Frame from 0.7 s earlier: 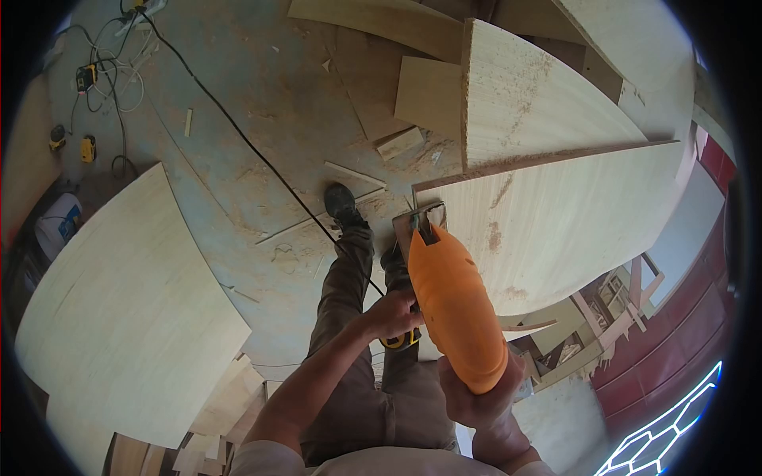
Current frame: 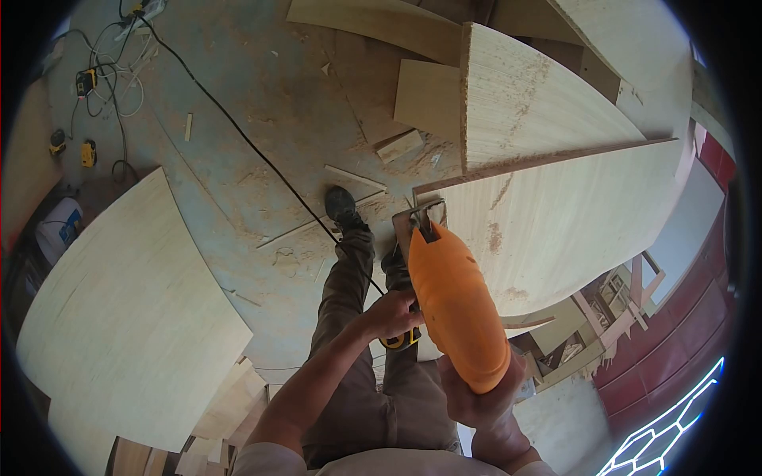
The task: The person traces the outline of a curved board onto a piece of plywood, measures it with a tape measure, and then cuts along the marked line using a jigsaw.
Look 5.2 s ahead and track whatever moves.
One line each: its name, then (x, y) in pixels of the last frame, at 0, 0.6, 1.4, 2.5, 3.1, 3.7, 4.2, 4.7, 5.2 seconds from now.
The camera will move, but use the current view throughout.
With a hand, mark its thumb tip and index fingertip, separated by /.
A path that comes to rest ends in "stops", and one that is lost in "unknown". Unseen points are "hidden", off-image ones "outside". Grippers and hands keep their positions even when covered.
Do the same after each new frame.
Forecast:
orange jigsaw: (454, 299) (453, 298) (451, 296) (449, 298) (441, 303) (482, 386) (498, 388) (496, 381) (484, 374)
yellow and black tape measure: (400, 337) (398, 335) (397, 334) (393, 334) (389, 334) (410, 342) (432, 344) (384, 314) (372, 309)
triangular plywood offcut: hidden hidden hidden hidden hidden hidden (450, 310) (416, 293) (418, 277)
left hand: (431, 315)/(436, 297) (427, 314)/(434, 296) (427, 312)/(433, 291) (422, 312)/(430, 291) (423, 310)/(427, 293) (433, 323)/(435, 306) (454, 323)/(445, 309) (386, 296)/(376, 287) (384, 287)/(379, 283)
right hand: (438, 365)/(463, 342) (438, 365)/(458, 340) (432, 363)/(459, 343) (428, 366)/(455, 346) (432, 361)/(449, 336) (472, 419)/(482, 404) (490, 410)/(491, 403) (495, 390)/(492, 383) (488, 376)/(485, 373)

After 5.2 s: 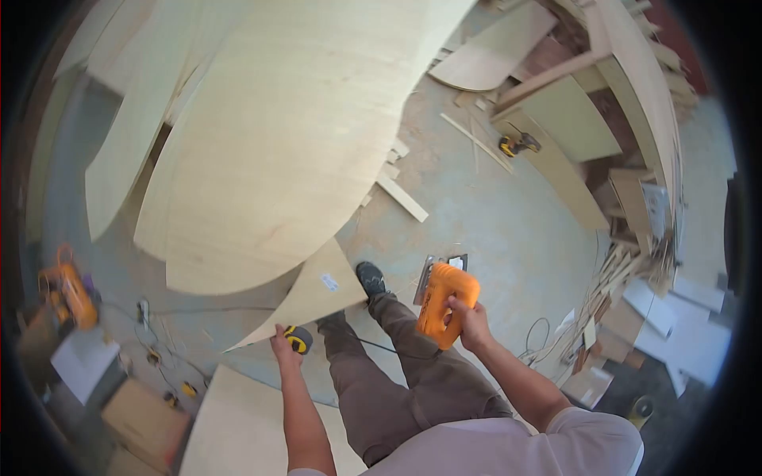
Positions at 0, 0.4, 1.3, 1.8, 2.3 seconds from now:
orange jigsaw: (445, 301) (459, 313) (484, 323) (496, 348) hidden
yellow and black tape measure: (296, 340) (321, 304) (76, 153) (629, 279) hidden
triangular plywood offcut: (314, 292) (352, 246) (110, 24) hidden hidden
left hand: (275, 322)/(283, 322) (301, 289)/(317, 286) (71, 107)/(100, 94) (643, 284)/(659, 239) unknown
right hand: (453, 298)/(451, 299) (466, 308)/(463, 310) (487, 318)/(482, 315) (504, 342)/(497, 339) unknown

